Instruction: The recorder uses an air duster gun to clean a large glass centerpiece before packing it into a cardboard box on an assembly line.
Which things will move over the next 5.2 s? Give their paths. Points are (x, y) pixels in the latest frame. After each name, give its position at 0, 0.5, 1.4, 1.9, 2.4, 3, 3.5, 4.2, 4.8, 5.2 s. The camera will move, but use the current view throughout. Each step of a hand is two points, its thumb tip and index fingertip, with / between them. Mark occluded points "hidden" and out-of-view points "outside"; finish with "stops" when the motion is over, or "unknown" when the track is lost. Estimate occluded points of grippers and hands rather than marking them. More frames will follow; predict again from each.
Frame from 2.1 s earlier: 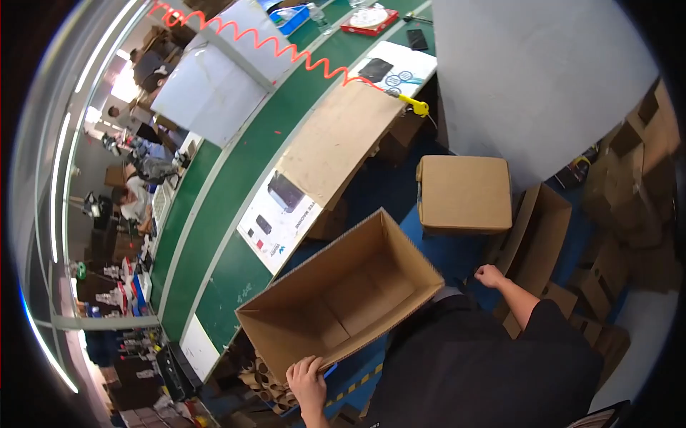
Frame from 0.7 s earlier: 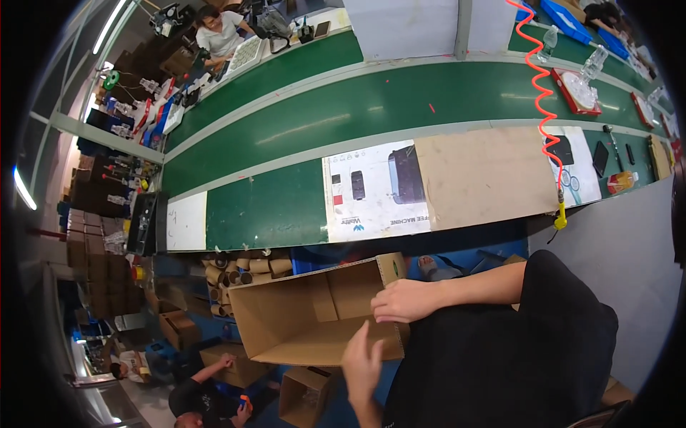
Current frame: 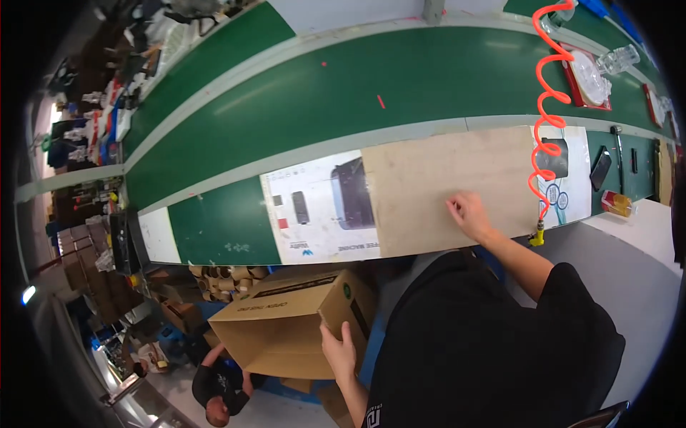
open brown cardboard box: (292, 323) (295, 314) (302, 318) (311, 326) (319, 319) (387, 272) (352, 330) (336, 325) (402, 301) (385, 308)
left hand: (348, 324)/(331, 316) (340, 319)/(335, 317) (349, 318)/(344, 319) (346, 301)/(341, 303) (342, 318)/(340, 317) (336, 298)/(323, 292) (380, 305)/(372, 300) (371, 275)/(352, 273) (389, 263)/(378, 266) (376, 269)/(362, 278)
right hand: (449, 205)/(454, 206) (482, 205)/(483, 193) (490, 219)/(489, 204) (489, 215)/(487, 205) (483, 213)/(484, 204) (476, 213)/(475, 203) (476, 214)/(479, 196) outside (505, 364)/(495, 370) (491, 377)/(485, 373)

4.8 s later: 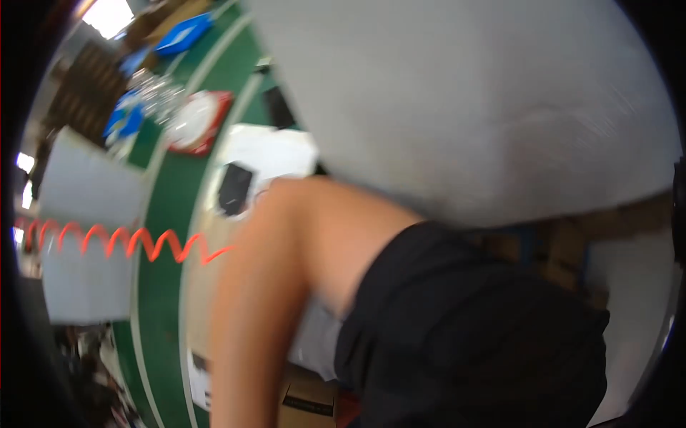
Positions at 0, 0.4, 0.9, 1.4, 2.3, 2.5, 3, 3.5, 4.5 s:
open brown cardboard box: (305, 401) (297, 419) outside outside outside outside outside outside outside
left hand: (239, 400)/(251, 404) (234, 411)/(250, 419) (239, 426)/outside (237, 426)/outside (241, 419)/(260, 426) (240, 419)/(256, 422) outside (236, 424)/(250, 426) (235, 423)/outside
right hand: outside outside (261, 219)/(230, 250) (282, 220)/(253, 247) (285, 264)/(297, 278) (284, 258)/(294, 272) (284, 243)/(291, 256) stops

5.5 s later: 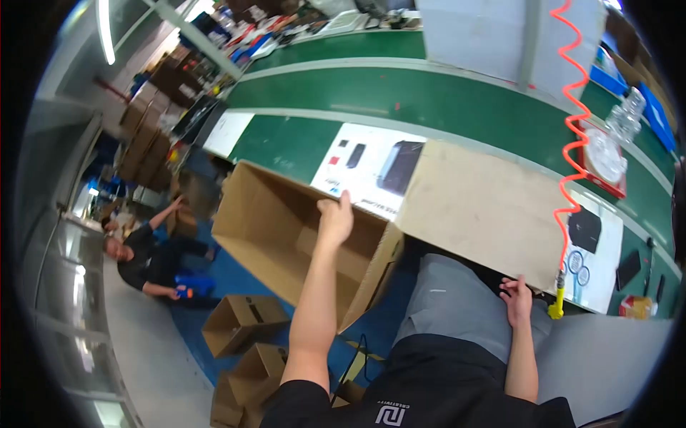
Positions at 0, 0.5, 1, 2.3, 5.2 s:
open brown cardboard box: (305, 244) (309, 244) (293, 251) (306, 233) (306, 233)
yellow air duster gun: (557, 305) (557, 305) (557, 305) (550, 295) (450, 211)
left hand: (344, 189)/(331, 200) (341, 189)/(334, 199) (325, 198)/(326, 203) (439, 308)/(444, 300) (452, 205)/(444, 205)
right hand: (524, 276)/(511, 287) (518, 276)/(507, 285) (502, 273)/(492, 277) (546, 304)/(555, 295) unknown

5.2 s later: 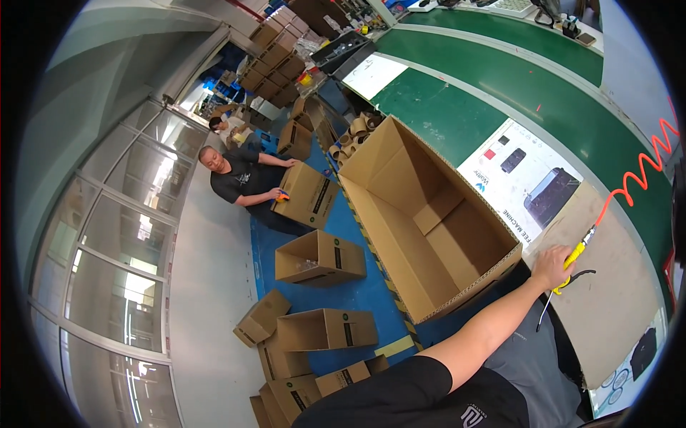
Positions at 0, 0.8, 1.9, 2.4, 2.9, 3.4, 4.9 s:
yellow air duster gun: (568, 265) (572, 265) (551, 246) (552, 248) stops
glass centerpiece on red base: hidden (623, 354) (615, 321) (614, 319) (615, 324) (615, 328) (616, 333)
left hand: (571, 260)/(566, 256) (569, 264)/(562, 255) (561, 245)/(548, 244) stops

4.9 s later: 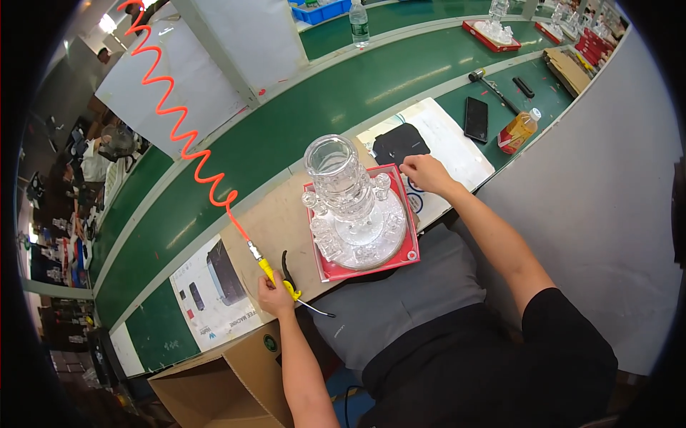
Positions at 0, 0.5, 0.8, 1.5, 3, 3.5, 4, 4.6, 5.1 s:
yellow air duster gun: (278, 279) (277, 279) (277, 279) (281, 278) (379, 288) (417, 278) (254, 235) (286, 194) (287, 201)
glass centerpiece on red base: (356, 214) (356, 214) (356, 214) (360, 213) (339, 214) (339, 214) (339, 214) (343, 210) (337, 208)
left hand: (275, 271)/(274, 283) (275, 270)/(274, 283) (275, 271)/(274, 283) (278, 270)/(276, 280) (398, 308)/(375, 291) (442, 304)/(359, 256) (279, 239)/(272, 233) (300, 201)/(292, 198) (307, 208)/(289, 204)
right hand: (401, 168)/(408, 173) (406, 164)/(403, 167) (454, 215)/(453, 221) (396, 171)/(406, 170) (375, 286)/(351, 248) (418, 261)/(391, 221) (272, 158)/(271, 103) (276, 163)/(288, 124) (275, 170)/(288, 129)

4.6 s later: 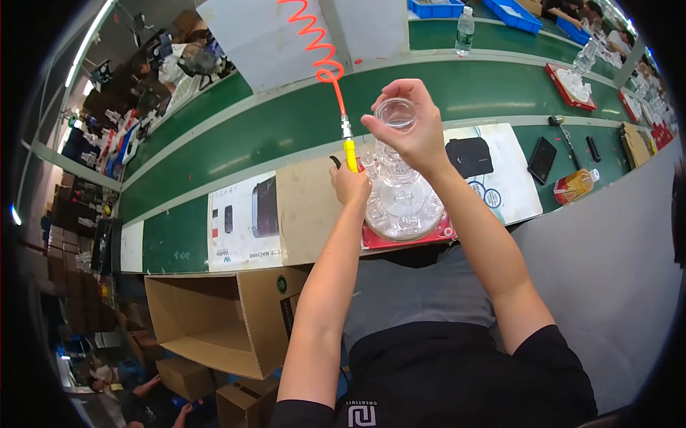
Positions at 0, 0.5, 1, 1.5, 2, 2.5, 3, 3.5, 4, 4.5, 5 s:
yellow air duster gun: (350, 158) (350, 164) (351, 164) (338, 154) (353, 187) (347, 177) (385, 142) (446, 6) (449, 9) (468, 83) (460, 149)
glass centerpiece on red base: (402, 187) (398, 182) (403, 181) (395, 174) (394, 171) (390, 164) (422, 200) (401, 172) (404, 166) (403, 160) (387, 153)
left hand: (362, 169)/(355, 164) (366, 177)/(351, 168) (359, 177)/(353, 172) (348, 164)/(343, 164) (384, 191)/(357, 176) (374, 183)/(345, 168) (426, 178)/(402, 129) (399, 97)/(369, 66) (403, 105)/(370, 76) (390, 118)/(366, 81) (382, 202)/(356, 178)
right hand: (365, 121)/(387, 94) (363, 126)/(386, 97) (379, 117)/(402, 99) (372, 122)/(401, 85) (391, 201)/(411, 176) (386, 192)/(409, 166) (363, 161)/(379, 87) outside outside (456, 17)/(452, 22) (458, 109)/(456, 110)

